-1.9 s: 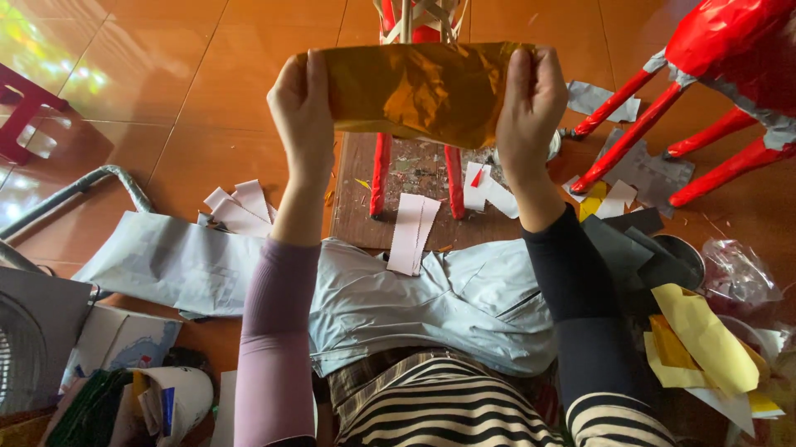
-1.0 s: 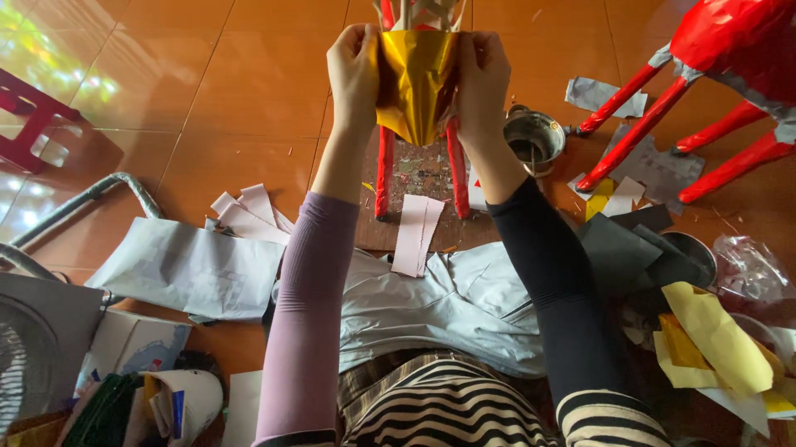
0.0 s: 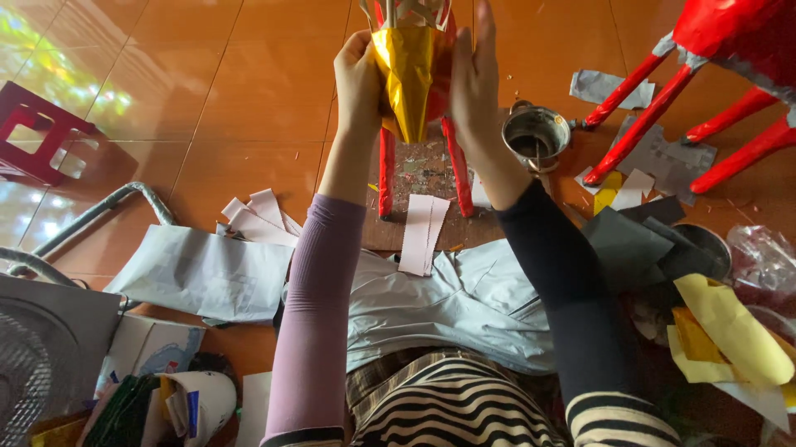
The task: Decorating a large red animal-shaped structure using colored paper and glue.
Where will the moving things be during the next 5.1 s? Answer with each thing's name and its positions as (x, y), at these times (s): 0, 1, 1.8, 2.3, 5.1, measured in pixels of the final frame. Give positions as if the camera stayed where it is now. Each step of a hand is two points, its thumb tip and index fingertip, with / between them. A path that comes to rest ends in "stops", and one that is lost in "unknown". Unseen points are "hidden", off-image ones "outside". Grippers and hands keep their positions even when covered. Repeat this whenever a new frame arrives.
gold foil sheet: (405, 77) (412, 83) (422, 89) (412, 107) (364, 86)
red animal figure with woven bamboo head: (417, 15) (417, 15) (417, 15) (417, 15) (390, 69)
left hand: (380, 36)/(389, 35) (407, 27)/(399, 0) (421, 34)/(419, 8) (415, 56)/(408, 23) (322, 39)/(319, 28)
right hand: (462, 34)/outside (447, 44)/(472, 1) (452, 42)/(470, 2) unknown

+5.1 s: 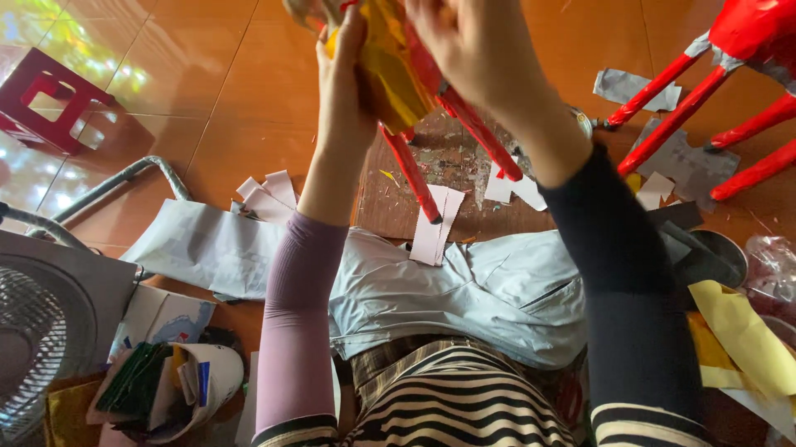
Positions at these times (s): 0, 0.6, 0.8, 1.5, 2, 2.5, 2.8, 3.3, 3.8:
gold foil sheet: (391, 72) (360, 157) (363, 172) (384, 205) (384, 214) (393, 215) (385, 215) (385, 212) (391, 207)
red animal figure with woven bamboo head: (417, 56) (349, 104) (341, 122) (344, 149) (347, 153) (349, 157) (349, 158) (362, 157) (363, 152)
left hand: (351, 21)/(348, 10) (310, 143)/(316, 123) (311, 170)/(317, 144) (336, 212)/(334, 182) (336, 224)/(326, 192) (345, 229)/(334, 197) (343, 231)/(334, 199) (355, 228)/(344, 200) (360, 226)/(350, 196)

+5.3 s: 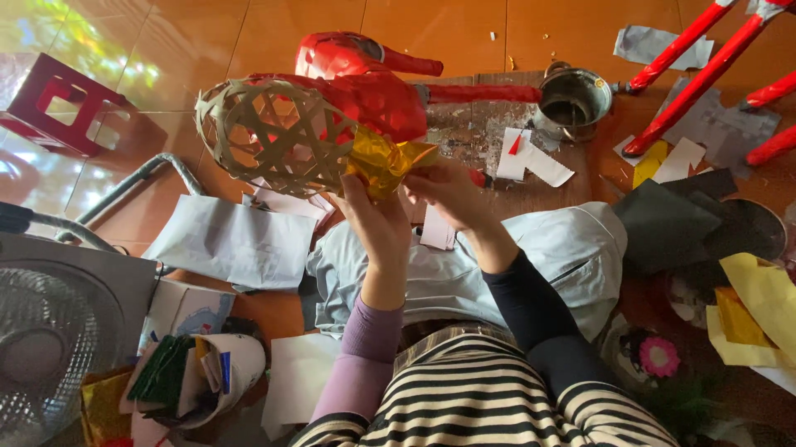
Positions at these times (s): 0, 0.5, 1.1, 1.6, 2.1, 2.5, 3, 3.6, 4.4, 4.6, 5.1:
gold foil sheet: (383, 161) (368, 159) (344, 153) (337, 152) (340, 145) (351, 144) (300, 64) (395, 58) (421, 62) stops
red animal figure with woven bamboo head: (348, 109) (343, 107) (332, 99) (329, 101) (332, 97) (336, 91) (342, 59) (410, 23) (419, 14) stops
left hand: (346, 180)/(337, 154) (335, 175)/(333, 149) (310, 169)/(313, 138) (303, 166)/(311, 137) (307, 160)/(318, 132) (321, 159)/(322, 131) (263, 66)/(266, 41) (382, 18)/outside (415, 27)/outside (412, 30)/(403, 1) (406, 28)/(396, 5)
right hand: (411, 179)/(403, 174) (367, 158)/(378, 127) (378, 150)/(378, 125) (370, 144)/(376, 144) (377, 154)/(373, 142) (363, 147)/(374, 116) (363, 121)/(367, 51) (411, 91)/(432, 89) (402, 106)/(406, 100) (403, 86)/(402, 66) (413, 102)/(407, 96)

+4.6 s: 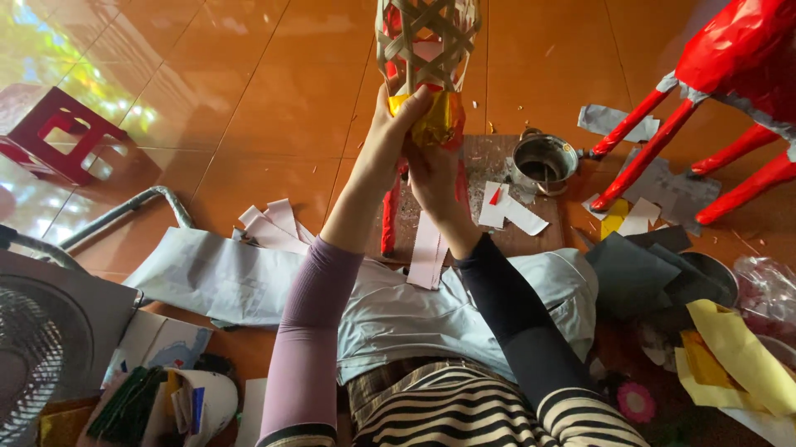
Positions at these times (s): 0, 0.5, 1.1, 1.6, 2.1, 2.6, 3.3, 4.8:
gold foil sheet: (430, 118) (427, 115) (419, 118) (420, 106) (417, 118) (379, 108) stops
red animal figure with woven bamboo head: (428, 77) (428, 77) (420, 80) (422, 72) (416, 93) (423, 122) stops
glue brush: (546, 175) (546, 175) (546, 175) (546, 175) (546, 175) (546, 175) (546, 175) (525, 181)
stack of pink paper strips: (428, 252) (428, 252) (428, 252) (428, 252) (428, 252) (428, 252) (428, 252) (436, 214)
left hand: (422, 91)/(413, 68) (416, 89)/(406, 71) (408, 88)/(392, 64) (410, 87)/(390, 63) (360, 74)/(385, 57) (351, 139)/(357, 127) (387, 210)/(383, 201) (403, 260)/(397, 260)
right hand: (409, 135)/(410, 119) (415, 151)/(410, 145) (416, 162)/(416, 137) (483, 86)/(510, 26) (518, 74)/(523, 48) (491, 140)/(496, 137) (456, 223)/(461, 214) (531, 211)/(522, 214)

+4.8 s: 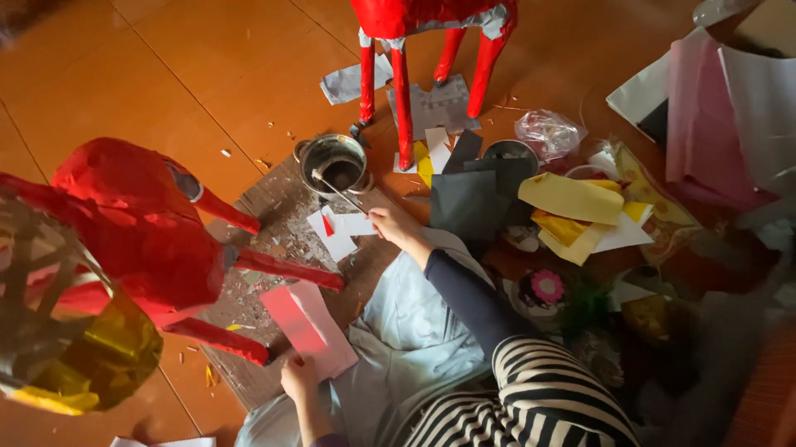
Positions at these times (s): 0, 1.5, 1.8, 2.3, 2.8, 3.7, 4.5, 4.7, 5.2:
glue brush: (342, 195) (300, 375) (325, 408) (346, 391) (321, 365) (289, 335) (316, 277) (318, 226) (268, 286)
pink paper strip with serrated edge: (321, 325) (315, 332) (304, 333) (288, 346) (292, 342) (316, 326) (305, 330) (300, 336) (281, 367)
stack of pink paper strips: (296, 325) (312, 345) (311, 348) (299, 364) stops
left hand: (309, 351)/(304, 355) (338, 354)/(344, 348) (328, 356)/(330, 358) (306, 369)/(317, 354) (310, 364)/(321, 350) (338, 346)/(345, 337) (329, 352)/(328, 336) (323, 360)/(317, 340) (281, 388)/(272, 362)
right hand: (369, 216)/(365, 223) (358, 358)/(340, 354) (381, 392)/(367, 384) (391, 387)/(380, 382) (373, 353)/(363, 348) (351, 318)/(337, 310) (375, 268)/(371, 254) (358, 215)/(355, 205) (325, 302)/(320, 305)

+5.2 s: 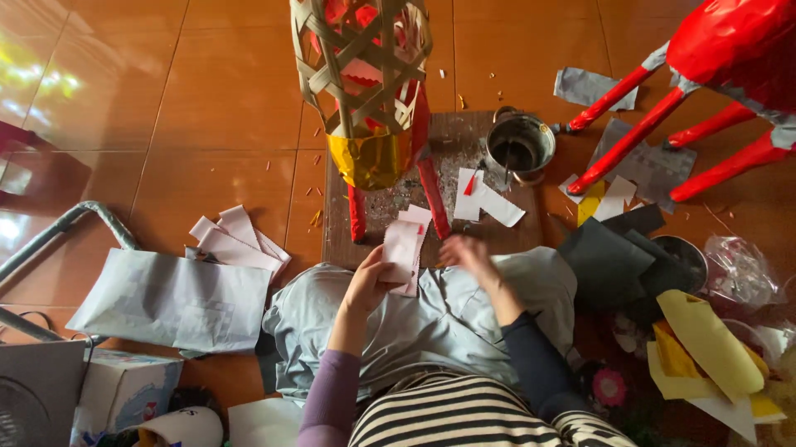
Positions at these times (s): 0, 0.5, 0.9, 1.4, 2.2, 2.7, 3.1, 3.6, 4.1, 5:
red animal figure with woven bamboo head: (371, 99) (371, 99) (371, 99) (371, 99) (371, 99) (371, 99) (377, 103) (374, 110) (373, 117) (372, 122)
pink paper strip with serrated edge: (400, 252) (427, 223) (399, 206) (444, 154) (439, 102) (451, 94) (451, 86) (454, 85) (449, 87) (449, 59)
left hand: (390, 265)/(396, 244) (403, 288)/(407, 267) (363, 212)/(387, 211) (340, 158)/(359, 148) (331, 88)/(343, 60) (335, 99)/(328, 75) (329, 84)/(349, 72) (309, 71)/(329, 57) (369, 77)/(341, 27) (380, 85)/(314, 18)
right hand: (462, 238)/(451, 237) (441, 213)/(411, 210) (429, 194)/(396, 197) (435, 151)/(413, 134) (457, 95)/(428, 73) (469, 91)/(422, 69) (402, 115)/(395, 91) (401, 119)/(399, 102) (403, 120)/(399, 97) (439, 59)/(443, 13)

